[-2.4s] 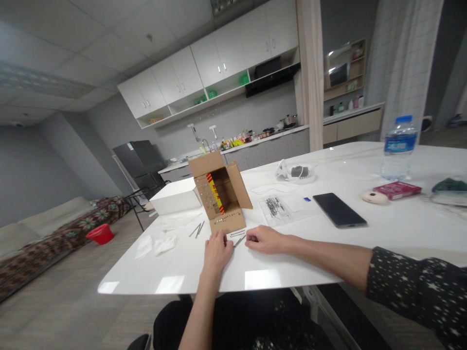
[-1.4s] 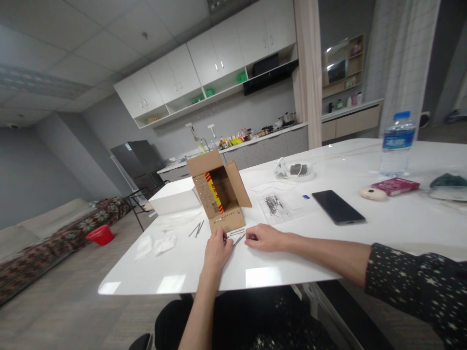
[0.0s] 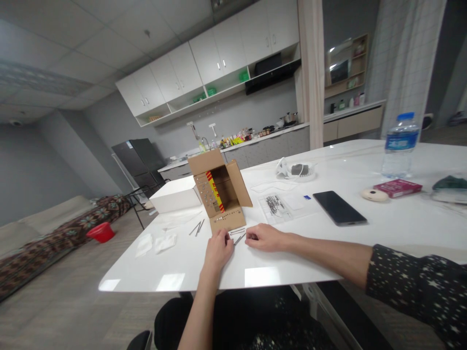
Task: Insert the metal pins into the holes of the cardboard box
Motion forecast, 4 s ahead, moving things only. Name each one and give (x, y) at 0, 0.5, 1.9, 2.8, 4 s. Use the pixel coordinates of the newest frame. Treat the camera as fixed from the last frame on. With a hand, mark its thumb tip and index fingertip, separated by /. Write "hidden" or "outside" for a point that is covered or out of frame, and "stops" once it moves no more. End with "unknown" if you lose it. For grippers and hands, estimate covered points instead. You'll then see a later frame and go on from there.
small metal pin: hidden hidden (223, 238) (221, 231) (222, 228)
left hand: (227, 240)/(229, 241) (226, 240)/(230, 242) (226, 240)/(229, 240) (224, 233)/(225, 234) (223, 231)/(225, 231)

